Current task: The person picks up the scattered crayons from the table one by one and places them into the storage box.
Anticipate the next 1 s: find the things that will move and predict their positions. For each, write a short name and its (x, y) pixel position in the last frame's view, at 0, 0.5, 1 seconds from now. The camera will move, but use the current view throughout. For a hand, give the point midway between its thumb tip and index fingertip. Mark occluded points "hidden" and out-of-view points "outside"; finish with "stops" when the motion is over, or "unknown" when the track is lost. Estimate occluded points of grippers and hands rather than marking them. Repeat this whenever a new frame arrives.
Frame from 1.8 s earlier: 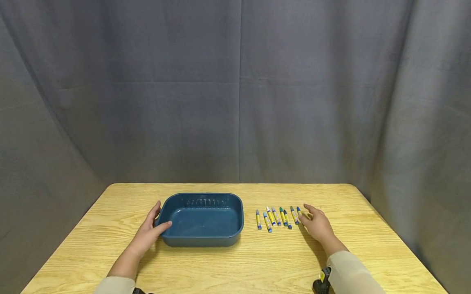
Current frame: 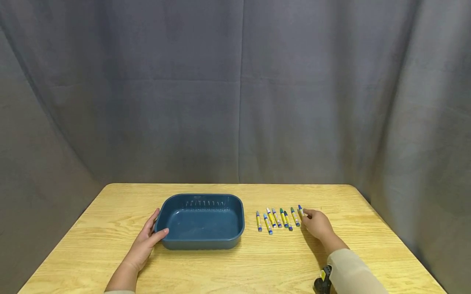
blue crayon with yellow wrapper: (302, 213) (285, 202) (268, 197)
right hand: (301, 210) (285, 200) (268, 194)

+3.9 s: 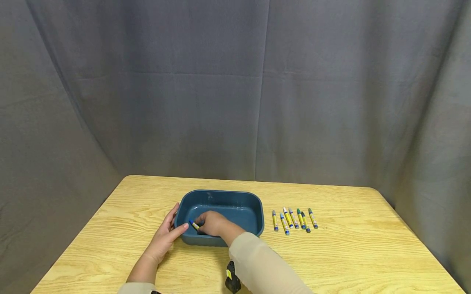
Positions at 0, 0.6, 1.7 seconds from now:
right hand: (199, 224) (200, 219) (236, 197)

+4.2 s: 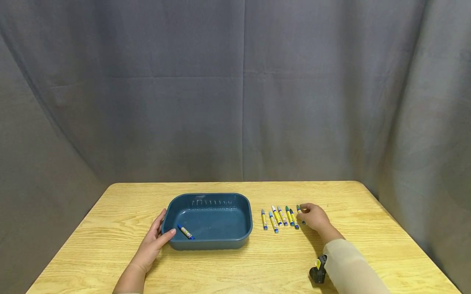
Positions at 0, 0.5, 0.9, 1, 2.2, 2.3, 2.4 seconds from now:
gray-green crayon with yellow wrapper: (301, 214) (301, 213) (301, 211) (300, 208) (263, 193) (259, 193) (256, 194)
right hand: (297, 207) (297, 207) (298, 204) (297, 203) (260, 187) (257, 187) (254, 188)

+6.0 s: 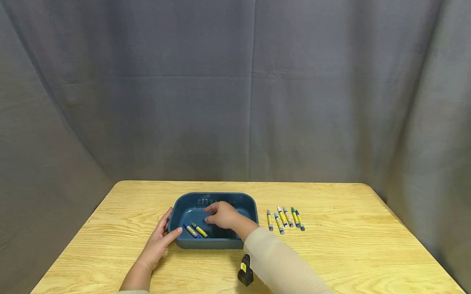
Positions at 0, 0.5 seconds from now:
right hand: (208, 213) (222, 201)

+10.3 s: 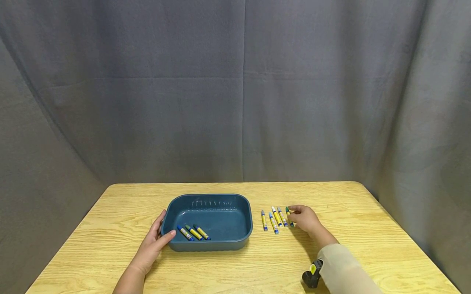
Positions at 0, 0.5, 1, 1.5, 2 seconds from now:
green crayon with yellow wrapper: (290, 216) (290, 216) (289, 214) (277, 201) (258, 195)
right hand: (287, 209) (286, 211) (287, 208) (276, 196) (258, 190)

